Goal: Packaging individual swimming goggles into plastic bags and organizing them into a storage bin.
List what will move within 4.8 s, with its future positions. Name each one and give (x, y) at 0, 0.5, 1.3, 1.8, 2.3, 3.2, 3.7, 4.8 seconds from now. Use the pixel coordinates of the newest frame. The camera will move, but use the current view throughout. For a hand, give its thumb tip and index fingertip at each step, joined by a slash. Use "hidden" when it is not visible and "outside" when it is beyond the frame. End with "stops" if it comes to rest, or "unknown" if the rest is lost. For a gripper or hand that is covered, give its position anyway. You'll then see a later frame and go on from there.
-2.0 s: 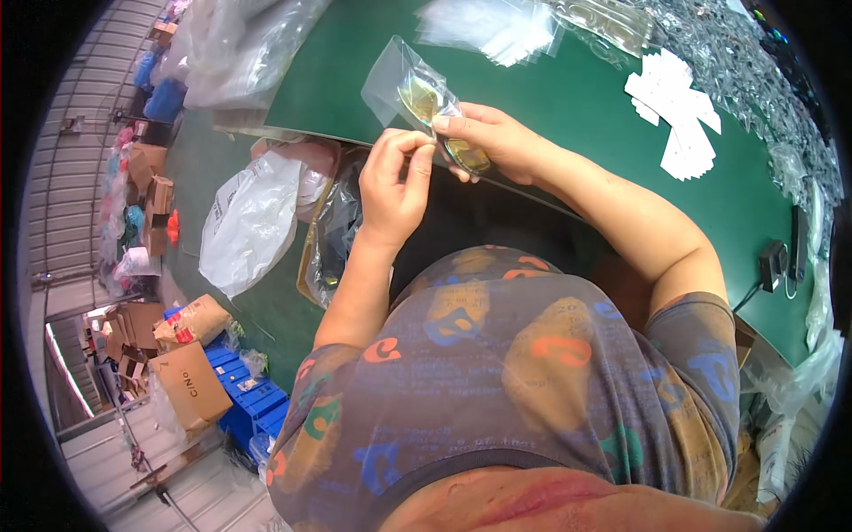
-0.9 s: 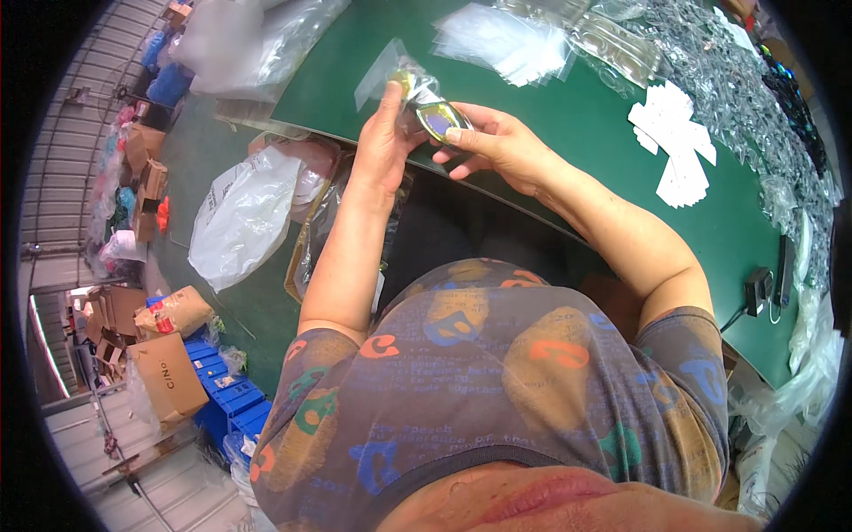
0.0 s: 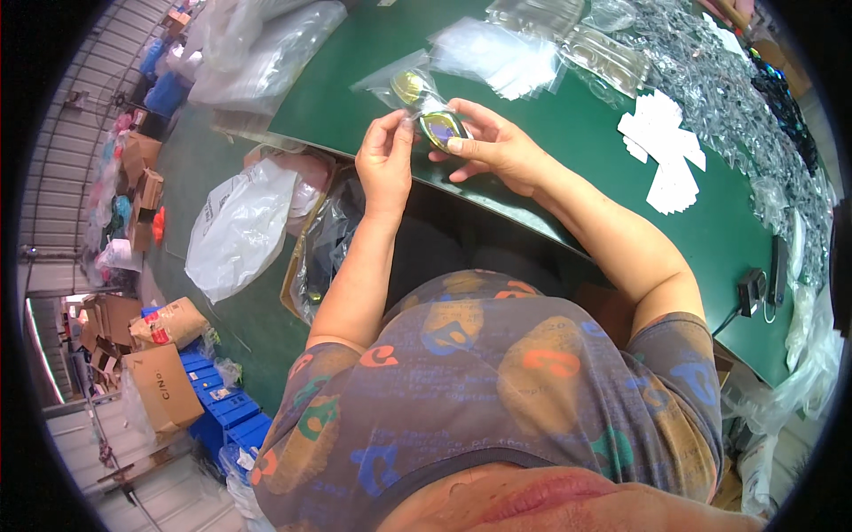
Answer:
swimming goggles with yellow mirrored lenses: (429, 110) (437, 104) (447, 113) (440, 121) (439, 139) (441, 213) (442, 183) (443, 199)
small clear zip bag: (403, 86) (427, 91) (442, 101) (435, 110) (437, 139) (439, 213) (438, 182) (433, 200)
left hand: (406, 124)/(405, 115) (423, 134)/(421, 128) (467, 153)/(442, 151) (462, 157)/(442, 155) (428, 164)/(406, 167) (419, 187)/(419, 179) (444, 227)/(426, 193) (370, 164)/(374, 151)
right hand: (452, 146)/(443, 107) (455, 130)/(452, 114) (463, 123)/(471, 131) (462, 132)/(458, 126) (469, 139)/(462, 123) (442, 250)/(413, 195) (435, 211)/(424, 158) (440, 240)/(415, 182)

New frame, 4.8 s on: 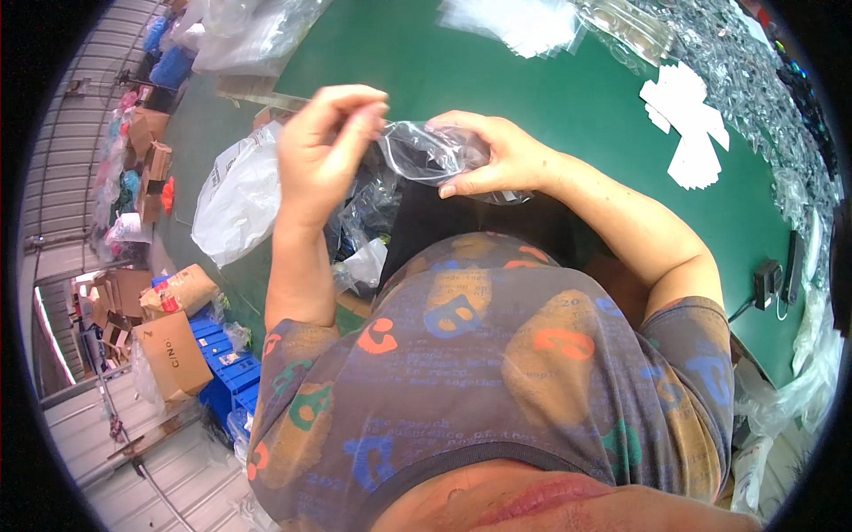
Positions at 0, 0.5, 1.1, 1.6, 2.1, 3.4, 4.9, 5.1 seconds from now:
swimming goggles with yellow mirrored lenses: (453, 153) (457, 158) (450, 172) (443, 179) (447, 175) (434, 212) (442, 206) (447, 210)
small clear zip bag: (442, 153) (453, 158) (449, 164) (441, 170) (447, 169) (431, 197) (436, 194) (442, 199)
left hand: (374, 114)/(378, 100) (438, 179)/(441, 164) (425, 123)/(425, 121) (426, 145)/(419, 142) (425, 162)/(411, 156) (393, 166)/(402, 151) (411, 175)/(405, 154) (420, 181)/(414, 160)
right hand: (448, 195)/(423, 135) (453, 202)/(429, 140) (453, 157)/(438, 101) (445, 130)/(445, 118) (446, 135)/(442, 129) (449, 139)/(446, 139) (441, 153)/(438, 150) (438, 161)/(436, 156)

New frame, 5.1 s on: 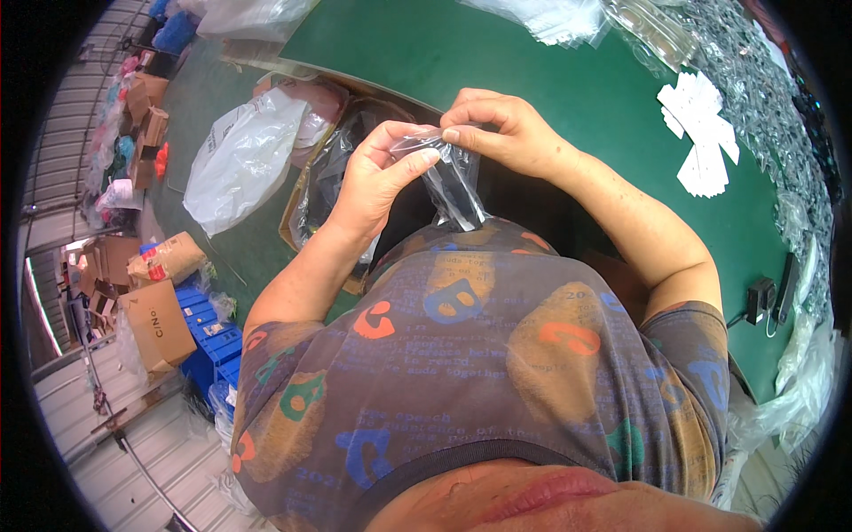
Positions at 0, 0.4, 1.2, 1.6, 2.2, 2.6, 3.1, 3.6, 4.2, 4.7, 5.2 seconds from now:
swimming goggles with yellow mirrored lenses: (454, 190) (459, 188) (460, 153) (459, 155) (464, 151) (468, 148) (465, 149) (460, 151) (455, 160) (457, 159) (463, 161)
small clear zip bag: (450, 178) (456, 183) (456, 150) (456, 154) (461, 145) (461, 138) (458, 137) (454, 139) (452, 150) (453, 151) (459, 153)
left hand: (428, 157)/(424, 135) (421, 156)/(425, 150) (425, 143)/(423, 127) (438, 147)/(431, 137) (424, 141)/(412, 133) (392, 140)/(381, 136) (402, 130)/(403, 120) (407, 124)/(407, 123) (413, 134)/(408, 130) stops
right hand: (450, 139)/(447, 133) (447, 146)/(445, 141) (456, 135)/(455, 131) (457, 143)/(450, 133) (464, 128)/(458, 126) (473, 101)/(467, 107) (470, 106)/(464, 111) (471, 103)/(464, 111) (468, 111)/(459, 118) (465, 118)/(456, 125) (465, 120)/(456, 127)

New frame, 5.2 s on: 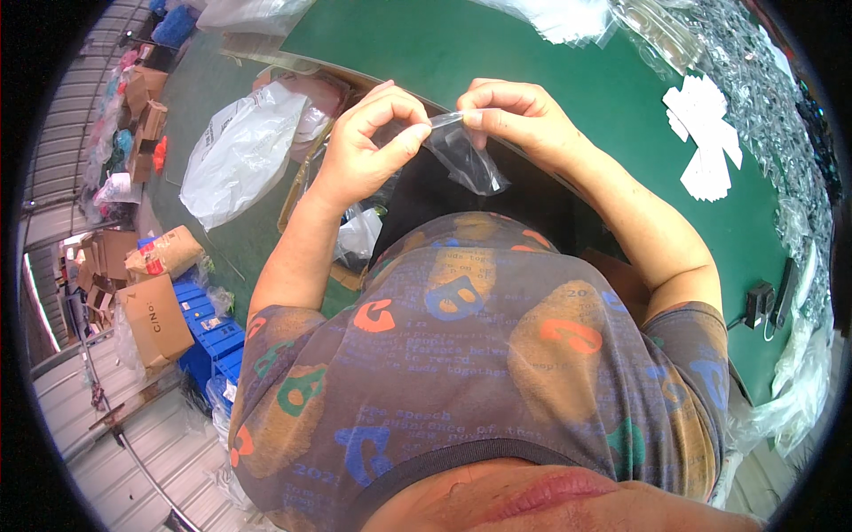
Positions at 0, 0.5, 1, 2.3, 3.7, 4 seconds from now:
swimming goggles with yellow mirrored lenses: (469, 161) (472, 159) (476, 160) (475, 160) (487, 151) (748, 399)
small clear zip bag: (465, 153) (470, 153) (474, 156) (475, 159) (495, 150) (740, 413)
left hand: (423, 131)/(415, 127) (434, 131)/(426, 127) (443, 134)/(434, 130) (452, 147)/(446, 143) (401, 199)/(404, 201) (440, 209)/(442, 212)
right hand: (471, 119)/(461, 126) (469, 121)/(459, 124) (467, 127)/(461, 131) (468, 137)/(469, 128) (560, 129)/(557, 128) unknown

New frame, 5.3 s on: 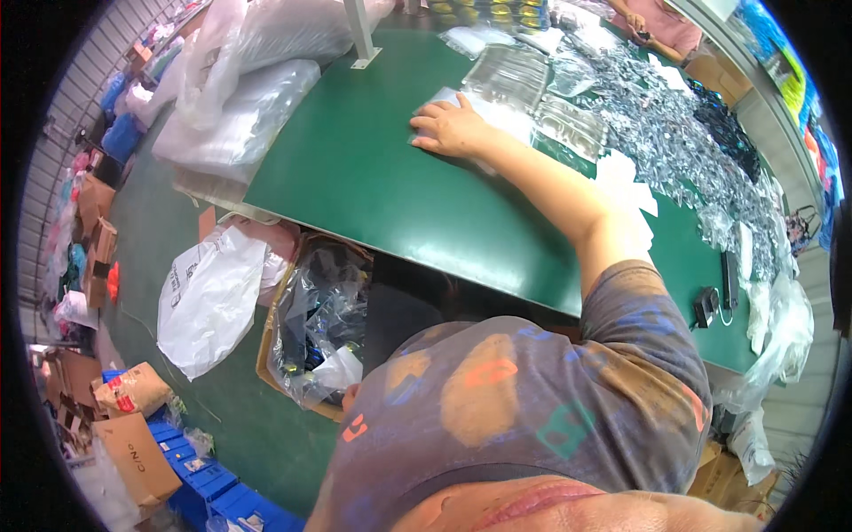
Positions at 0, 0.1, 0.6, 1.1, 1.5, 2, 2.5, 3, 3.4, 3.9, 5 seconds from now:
large clear plastic liner bag: (319, 323) (319, 323) (319, 323) (318, 330) (317, 338) (326, 342) (330, 340) (326, 351) (329, 341) stops
left hand: (358, 386)/(358, 386) (359, 372)/(358, 373) (364, 350)/(363, 352) (330, 348)/(308, 345) (384, 389)/(387, 383) (350, 375)/(350, 378) (387, 417)/(386, 417) (266, 359)/(262, 362) (303, 362)/(305, 370) (314, 323)/(311, 337) (319, 326)/(318, 334)
right hand: (420, 146)/(417, 123) (440, 144)/(437, 126) (446, 153)/(430, 114) (323, 186)/(319, 161) (329, 186)/(316, 160) (324, 184)/(313, 162) (324, 185)/(319, 160) (323, 188)/(321, 163) unknown

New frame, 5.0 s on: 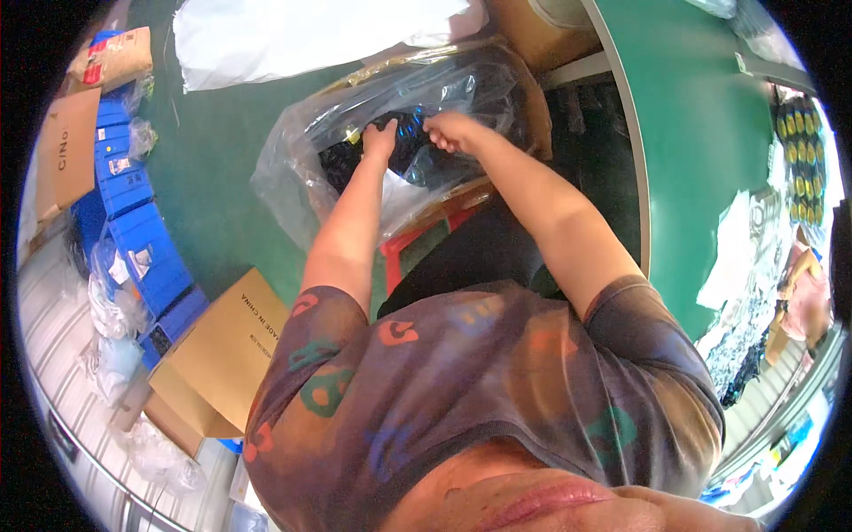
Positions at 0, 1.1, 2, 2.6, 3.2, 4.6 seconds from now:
bunch of mirrored swimming goggles: (399, 133) (431, 111) (445, 90) (453, 81) (459, 92) (763, 108)
left hand: (395, 119)/(380, 122) (389, 109)/(375, 122) (402, 104)/(386, 117) (391, 103)/(379, 121) (385, 127)/(376, 131) (790, 115)/(780, 115)
right hand: (424, 122)/(428, 130) (490, 82)/(491, 78) (457, 86)/(461, 85) (429, 99)/(447, 98) (397, 107)/(395, 118) (796, 117)/(804, 119)

